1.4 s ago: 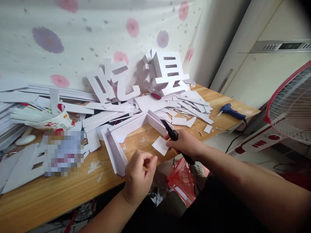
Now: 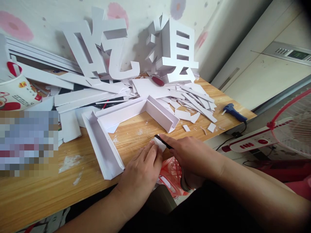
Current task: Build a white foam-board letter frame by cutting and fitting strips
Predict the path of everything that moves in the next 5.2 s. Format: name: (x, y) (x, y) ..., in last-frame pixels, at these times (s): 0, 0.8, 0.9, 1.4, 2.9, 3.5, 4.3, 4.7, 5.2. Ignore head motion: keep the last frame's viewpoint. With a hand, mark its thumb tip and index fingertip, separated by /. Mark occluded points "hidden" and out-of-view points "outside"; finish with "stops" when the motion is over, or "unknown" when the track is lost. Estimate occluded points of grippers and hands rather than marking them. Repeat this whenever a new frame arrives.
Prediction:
black utility knife: (166, 144) (166, 146) (166, 146) (168, 150) (196, 115) stops
small white foam-board square: (159, 144) (159, 145) (159, 145) (158, 142) (183, 145) (171, 137) (170, 140) (169, 119) (164, 126)
narrow white foam-board offcut: hidden hidden hidden hidden hidden (175, 136) (138, 118) stops
left hand: (154, 159)/(161, 149) (156, 157)/(162, 149) (156, 157)/(161, 150) (158, 157)/(162, 150) (193, 163)/(203, 146) (191, 155)/(195, 136) (183, 131)/(175, 131) (169, 134)/(169, 119) (167, 137)/(167, 120)
right hand: (174, 153)/(160, 134) (177, 152)/(159, 138) (176, 152)/(159, 138) (183, 161)/(162, 141) (232, 150)/(208, 150) (275, 132)/(216, 143) (208, 146)/(190, 145) (181, 110)/(178, 113) (173, 122)/(171, 124)

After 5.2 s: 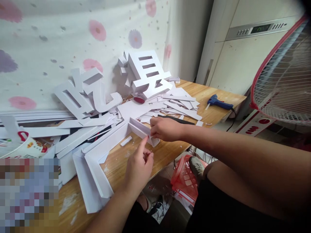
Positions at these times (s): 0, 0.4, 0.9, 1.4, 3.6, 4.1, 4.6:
small white foam-board square: (154, 140) (154, 138) (155, 140) (142, 144) (131, 151) stops
long white foam-board strip: hidden hidden hidden hidden (173, 99) (179, 82) (131, 140)
left hand: (150, 153)/(148, 137) (150, 154)/(148, 137) (149, 154)/(149, 137) (163, 200)/(172, 188) unknown
right hand: (154, 137)/(153, 138) (156, 138)/(149, 135) (155, 136)/(152, 137) (137, 147)/(140, 151) (205, 74)/(206, 84) (219, 72)/(220, 79) (171, 78)/(169, 94)

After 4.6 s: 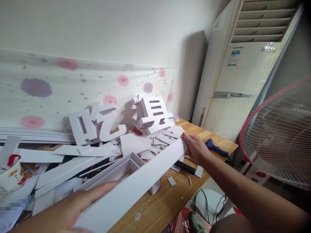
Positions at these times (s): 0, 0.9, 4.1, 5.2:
long white foam-board strip: (136, 183) (104, 168) (142, 231) (150, 214)
left hand: (97, 217)/(109, 183) (98, 174)/(96, 163) outside (138, 213)/(137, 213)
right hand: (178, 126)/(174, 136) (162, 153)/(164, 154) (158, 178)/(161, 176) (158, 172)/(160, 176)

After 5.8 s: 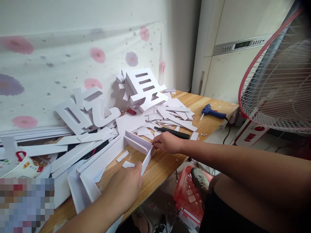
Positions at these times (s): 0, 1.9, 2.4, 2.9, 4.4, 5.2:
long white foam-board strip: (142, 172) hidden (144, 118) stops
medium white foam-board strip: hidden (68, 145) (59, 148) (60, 126) (140, 171) (140, 170)
left hand: (138, 176)/(138, 174) (55, 167)/(60, 167) (55, 175)/(63, 175) (46, 173)/(47, 169) (130, 193)/(137, 169) (131, 181)/(135, 180)

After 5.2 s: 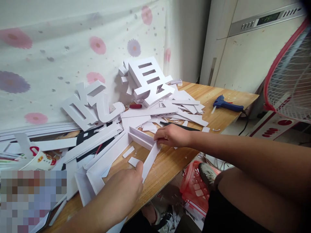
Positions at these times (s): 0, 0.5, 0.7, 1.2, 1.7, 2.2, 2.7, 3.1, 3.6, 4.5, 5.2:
black utility knife: (184, 127) (184, 127) (184, 127) (176, 121) (166, 157) (167, 158) (168, 158) (168, 157) (171, 168) (169, 172) (174, 126)
medium white foam-board strip: (146, 170) (145, 166) (145, 166) (144, 168) (144, 166) (144, 166) (145, 166) (145, 166) (154, 180) (152, 182) (97, 123)
right hand: (159, 142)/(156, 143) (194, 106)/(192, 105) (209, 110)/(207, 111) (178, 127)/(173, 119) (181, 167)/(163, 149) (185, 170)/(164, 150) (192, 172)/(167, 151) (195, 176)/(166, 150) (216, 201)/(174, 165) (202, 194)/(172, 165) (168, 150)/(165, 142)

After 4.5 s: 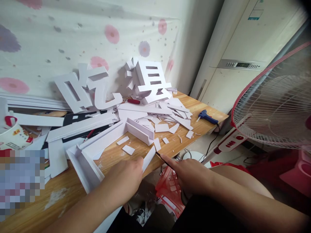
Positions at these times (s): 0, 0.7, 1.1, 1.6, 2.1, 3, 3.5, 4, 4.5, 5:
black utility knife: (161, 157) (175, 131) stops
medium white foam-board strip: (145, 164) (104, 107) (95, 121) stops
small white foam-board end piece: (157, 144) (157, 146) (160, 141) (152, 137) (152, 138) (153, 139) (154, 137) (154, 138) (160, 127) (163, 124)
blue hot glue gun: (207, 117) (207, 117) (207, 117) (207, 117) (207, 117) (207, 117) (204, 113) (203, 113) (202, 104) (188, 121)
left hand: (138, 168)/(138, 172) (116, 111)/(116, 101) (135, 148)/(143, 134) (130, 147)/(142, 134) (131, 148)/(143, 134) (132, 146)/(142, 134) (152, 132)/(148, 135) (150, 133)/(149, 136) (154, 125)/(153, 128) (153, 123)/(155, 125)
right hand: (182, 176)/(163, 154) (160, 143)/(158, 136) (159, 140)/(157, 137) (151, 136)/(151, 136) (150, 135)/(151, 137) (151, 136)/(147, 134) (202, 116)/(206, 114) (201, 115)/(203, 113) (197, 119)/(193, 115) (180, 133)/(183, 133)

